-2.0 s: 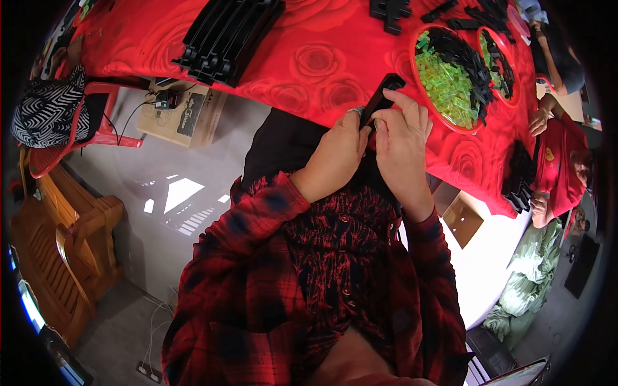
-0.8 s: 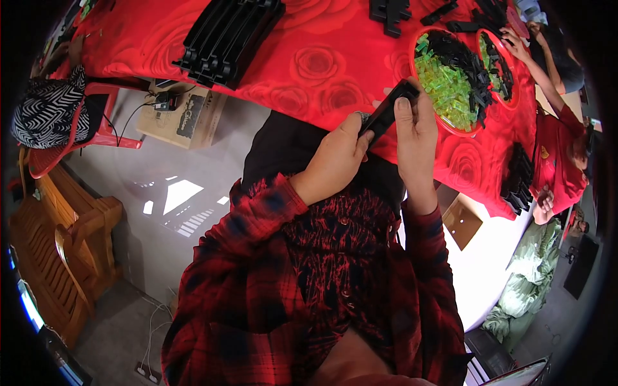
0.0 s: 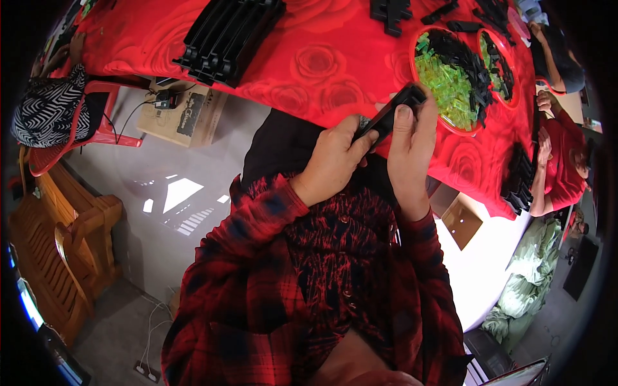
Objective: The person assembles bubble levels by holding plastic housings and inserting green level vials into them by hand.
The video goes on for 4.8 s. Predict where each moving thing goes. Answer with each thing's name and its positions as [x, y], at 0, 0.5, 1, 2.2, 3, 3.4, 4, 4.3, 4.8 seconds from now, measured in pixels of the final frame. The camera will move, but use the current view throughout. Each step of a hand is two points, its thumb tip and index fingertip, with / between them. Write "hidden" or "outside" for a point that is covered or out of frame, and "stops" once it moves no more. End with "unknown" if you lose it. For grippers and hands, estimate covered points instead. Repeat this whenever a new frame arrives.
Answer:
black plastic level housing: [380, 125] [378, 118] [375, 122] [364, 100] [366, 95] [364, 96] [363, 96] [358, 96] [358, 96]
green level vial: hidden hidden hidden hidden hidden hidden [381, 91] [371, 95] [368, 96]
left hand: [373, 134]/[367, 139] [372, 128]/[372, 130] [371, 130]/[369, 136] [360, 114]/[360, 115] [354, 103]/[353, 87] [351, 103]/[350, 89] [349, 99]/[345, 88] stops
right hand: [402, 105]/[412, 85] [400, 99]/[411, 80] [397, 107]/[412, 86] [428, 80]/[429, 70] [450, 96]/[444, 83] [443, 91]/[437, 79] [387, 91]/[387, 81] [375, 96]/[377, 86] [373, 98]/[375, 90]

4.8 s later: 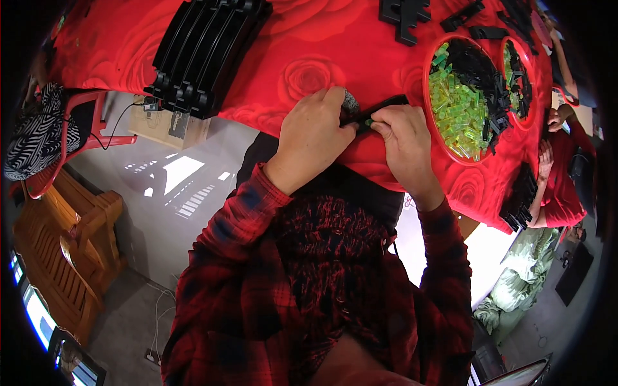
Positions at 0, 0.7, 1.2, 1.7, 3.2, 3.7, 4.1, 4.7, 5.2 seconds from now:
right hand: [374, 124]/[378, 117] [374, 124]/[375, 117] [373, 121]/[375, 114] [375, 121]/[378, 115] [380, 123]/[379, 113] [389, 127]/[380, 119] stops

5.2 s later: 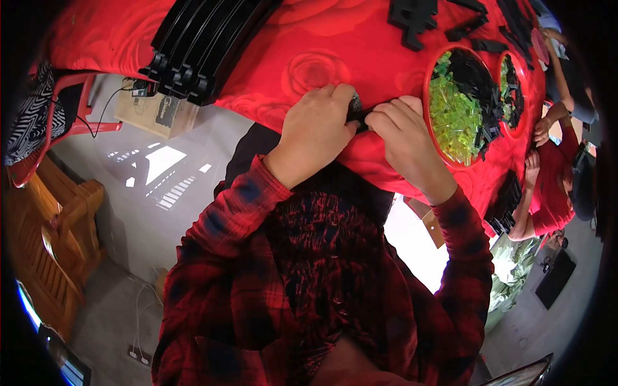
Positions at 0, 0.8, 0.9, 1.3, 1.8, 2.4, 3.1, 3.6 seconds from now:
black plastic level housing: [360, 119] [359, 119] [357, 117] [374, 147] [375, 170] [360, 151] [357, 149] [352, 139]
left hand: [348, 123]/[344, 105] [340, 138]/[343, 111] [339, 137]/[337, 113] [354, 166]/[355, 142] [348, 157]/[377, 167] [342, 150]/[368, 150] [332, 145]/[371, 142] [340, 163]/[373, 139]
right hand: [380, 130]/[371, 125] [458, 114]/[461, 110] [458, 114]/[459, 106] [420, 135]/[425, 108] [422, 145]/[438, 115] [362, 177]/[376, 139] [398, 188]/[402, 169] [361, 192]/[384, 166]

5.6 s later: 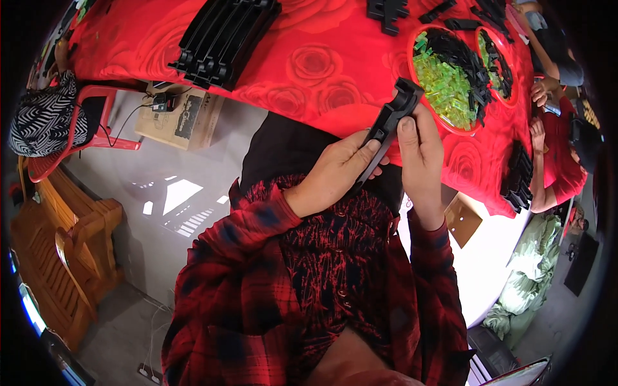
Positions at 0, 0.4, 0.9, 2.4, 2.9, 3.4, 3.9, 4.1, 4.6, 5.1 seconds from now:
black plastic level housing: [380, 135] [382, 131] [385, 136] [375, 137] [372, 138] [370, 132] [366, 129] [367, 131] [367, 134] [352, 150]
green level vial: hidden hidden hidden [378, 139] hidden hidden hidden hidden hidden [353, 146]
left hand: [372, 143]/[385, 140] [373, 142]/[381, 141] [375, 146]/[376, 149] [362, 122]/[387, 131] [363, 124]/[382, 133] [361, 122]/[378, 124] [356, 121]/[371, 120] [354, 122]/[371, 122] [354, 126]/[373, 126] [352, 126]/[364, 143]
right hand: [405, 118]/[396, 104] [404, 122]/[389, 99] [409, 130]/[390, 111] [411, 140]/[405, 106] [398, 155]/[406, 120] [368, 151]/[381, 111] [368, 146]/[375, 116] [367, 144]/[375, 118] [370, 149]/[377, 120] [399, 160]/[398, 127]

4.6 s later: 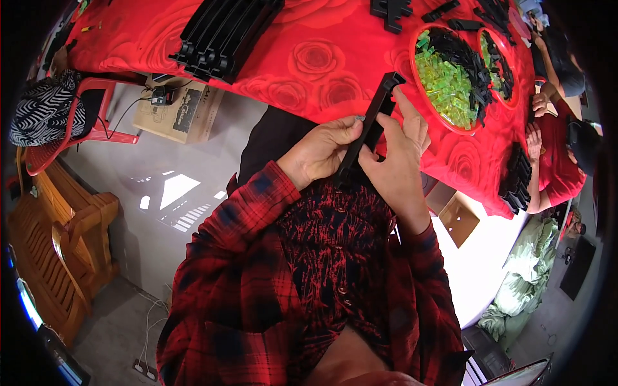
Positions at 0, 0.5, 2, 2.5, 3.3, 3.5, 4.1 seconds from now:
black plastic level housing: [368, 129] [352, 145] [360, 139] [361, 133] [356, 101] [355, 107] [370, 119]
green level vial: hidden [353, 141] hidden hidden hidden hidden [372, 121]
left hand: [355, 121]/[373, 122] [353, 121]/[364, 138] [359, 114]/[377, 121] [353, 114]/[375, 110] [358, 122]/[377, 108] [338, 112]/[371, 112] [341, 100]/[381, 117]
right hand: [370, 145]/[378, 116] [400, 156]/[399, 123] [388, 134]/[392, 126] [393, 129]/[397, 125] [384, 126]/[388, 128] [388, 131]/[391, 123] [375, 147]/[371, 127]

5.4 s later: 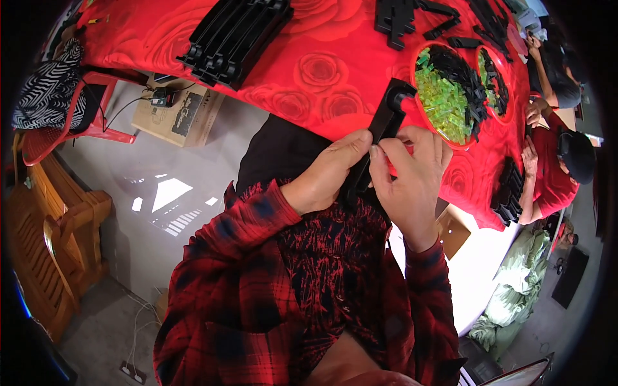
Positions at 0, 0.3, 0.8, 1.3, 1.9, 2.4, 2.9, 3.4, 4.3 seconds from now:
black plastic level housing: [376, 140] [368, 128] [375, 134] [374, 136] [371, 129] [381, 138] [384, 136] [388, 145] [354, 102]
left hand: [364, 132]/[384, 140] [355, 127]/[378, 132] [358, 124]/[382, 136] [370, 136]/[385, 133] [369, 141]/[373, 140] [372, 149]/[365, 151] [374, 147]/[368, 152] [377, 154]/[370, 155] [344, 112]/[340, 108]
right hand: [378, 152]/[386, 147] [371, 156]/[376, 144] [378, 156]/[379, 145] [386, 150]/[408, 115] [382, 147]/[389, 118] [444, 103]/[412, 80] [443, 101]/[408, 89] [447, 113]/[416, 101] [449, 89]/[448, 83]

